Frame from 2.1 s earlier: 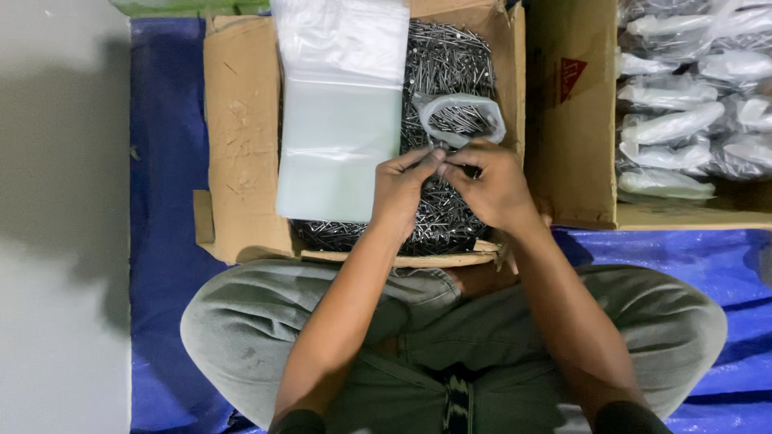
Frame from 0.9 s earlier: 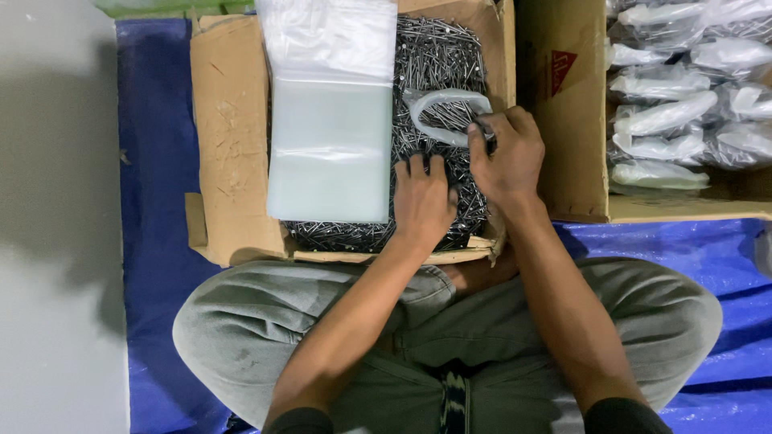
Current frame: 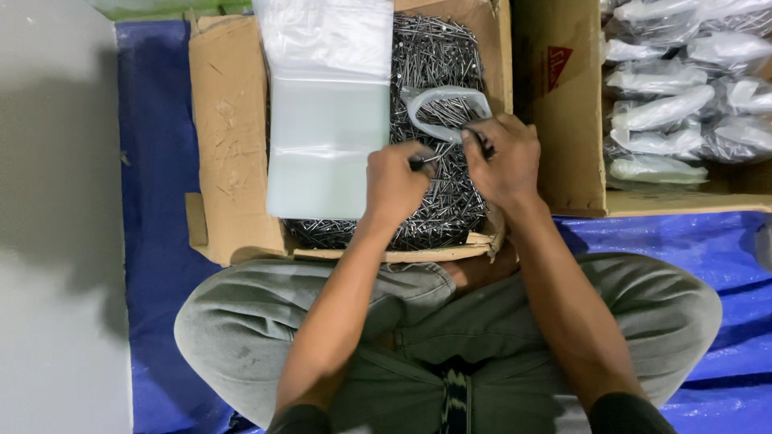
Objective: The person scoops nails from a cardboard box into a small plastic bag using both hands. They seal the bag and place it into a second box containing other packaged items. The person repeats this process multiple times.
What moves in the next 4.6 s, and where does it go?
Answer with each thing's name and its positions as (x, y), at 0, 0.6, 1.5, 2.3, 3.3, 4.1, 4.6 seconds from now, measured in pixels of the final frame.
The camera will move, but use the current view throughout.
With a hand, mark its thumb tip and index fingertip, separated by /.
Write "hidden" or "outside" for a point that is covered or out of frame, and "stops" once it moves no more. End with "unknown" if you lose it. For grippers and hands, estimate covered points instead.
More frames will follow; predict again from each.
small bunch of steel nails: (428, 160) (444, 156) (426, 145) hidden hidden hidden hidden
left hand: (435, 170)/(441, 161) (443, 163)/(443, 150) (418, 137)/(411, 129) (455, 133)/(476, 104) (445, 203)/(427, 176) (440, 189)/(426, 161) (428, 171)/(427, 165)
right hand: (466, 132)/(466, 132) (450, 143)/(451, 136) (444, 145)/(443, 141) (497, 105)/(492, 100) (486, 132)/(488, 119) (476, 139)/(485, 135) (469, 138)/(484, 134)

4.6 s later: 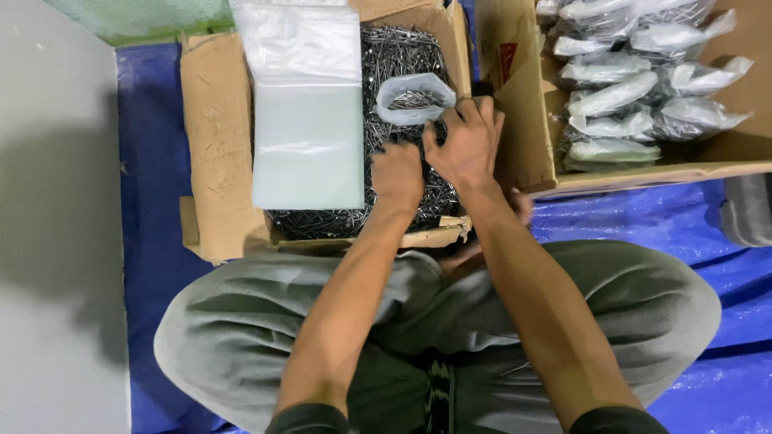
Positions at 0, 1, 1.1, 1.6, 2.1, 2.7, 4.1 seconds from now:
small bunch of steel nails: hidden (400, 181) (404, 177) (399, 174) (398, 167) (373, 156) (403, 157)
left hand: (402, 164)/(401, 158) (396, 187)/(399, 178) (399, 186)/(403, 177) (394, 179)/(400, 172) (397, 181)/(394, 161) (383, 146)/(384, 145) (398, 162)/(401, 160)
right hand: (432, 127)/(445, 123) (419, 178)/(416, 156) (417, 177)/(417, 166) (416, 183)/(419, 177) (428, 171)/(427, 165) (441, 126)/(448, 124) (419, 161)/(417, 158)

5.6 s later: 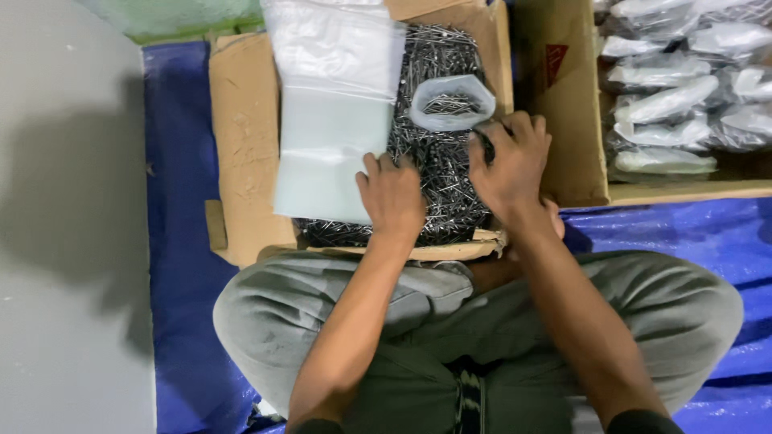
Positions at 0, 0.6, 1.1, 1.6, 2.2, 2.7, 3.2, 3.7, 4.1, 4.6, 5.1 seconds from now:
small bunch of steel nails: hidden hidden hidden hidden hidden (428, 151) (443, 156) (430, 150) (442, 169) (438, 153) hidden
left hand: (410, 190)/(404, 169) (398, 175)/(398, 174) (403, 182)/(398, 176) (402, 179)/(397, 170) (400, 181)/(398, 177) (426, 159)/(434, 165) (452, 169)/(456, 167) (439, 154)/(444, 149) (452, 166)/(455, 160) (444, 162)/(453, 155) (438, 119)/(450, 82)
right hand: (475, 136)/(483, 135) (477, 137)/(483, 142) (474, 138)/(479, 143) (470, 140)/(476, 146) (473, 139)/(478, 149) (459, 149)/(461, 150) (451, 160)/(450, 156) (480, 87)/(480, 102) (443, 147)/(444, 145) (467, 80)/(476, 87) (494, 117)/(486, 110)

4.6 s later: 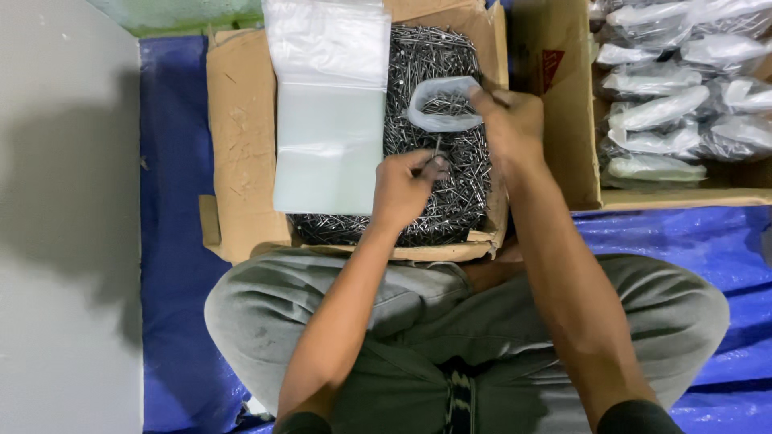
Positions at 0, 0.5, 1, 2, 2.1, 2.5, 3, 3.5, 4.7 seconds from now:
left hand: (440, 162)/(450, 156) (436, 120)/(449, 84) (421, 190)/(423, 161) (410, 208)/(408, 193) (405, 208)/(405, 190) (407, 202)/(405, 187) (405, 201)/(404, 186) (409, 191)/(401, 175) (418, 197)/(421, 178)
right hand: (466, 82)/(475, 89) (491, 119)/(483, 112) (501, 120)/(491, 125) (495, 120)/(489, 128) (495, 119)/(489, 128) (493, 119)/(487, 129) (493, 120)/(488, 132) (495, 120)/(488, 132) (479, 152)/(474, 150)

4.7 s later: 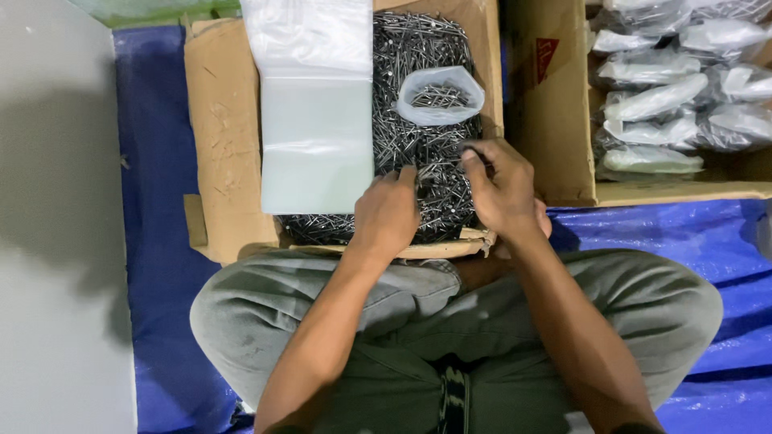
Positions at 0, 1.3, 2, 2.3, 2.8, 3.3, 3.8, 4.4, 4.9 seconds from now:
small bunch of steel nails: hidden (436, 181) (415, 178) (409, 174) (411, 162) (422, 165) (422, 163) (416, 168) (400, 164)
left hand: (406, 197)/(409, 177) (439, 190)/(450, 197) (411, 162)/(431, 163) (402, 162)/(415, 161) (410, 162)/(428, 161) (422, 164)/(445, 156) (420, 161)/(442, 160) (407, 158)/(419, 148) (381, 149)/(415, 143)
right hand: (468, 149)/(463, 148) (442, 172)/(433, 158) (450, 166)/(450, 156) (419, 190)/(424, 189) (442, 170)/(441, 170) (430, 178)/(433, 171) (425, 183)/(423, 180) (442, 166)/(445, 167) (446, 104)/(450, 89)

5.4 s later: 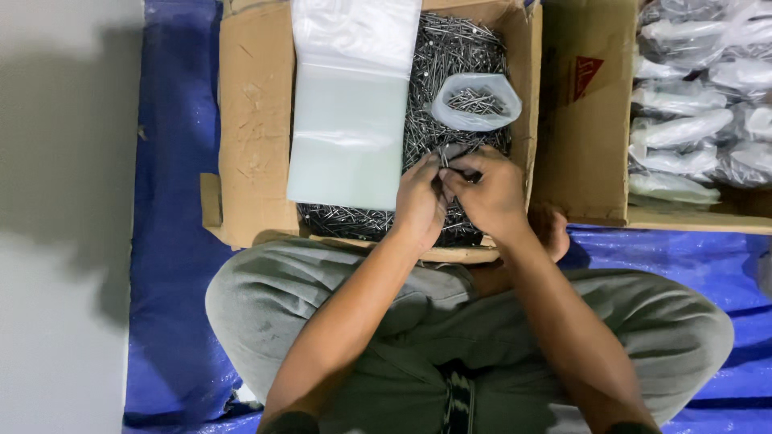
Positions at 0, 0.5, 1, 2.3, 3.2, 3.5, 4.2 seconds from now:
left hand: (434, 157)/(448, 149) (436, 162)/(448, 148) (439, 137)/(460, 94) (425, 126)/(439, 106) (443, 192)/(457, 163) (440, 180)/(450, 172) (453, 166)/(449, 157)
right hand: (442, 174)/(448, 169) (495, 107)/(506, 86) (499, 142)/(496, 100) (514, 113)/(499, 97) (519, 138)/(515, 135) (518, 140)/(516, 138) (472, 186)/(474, 182)

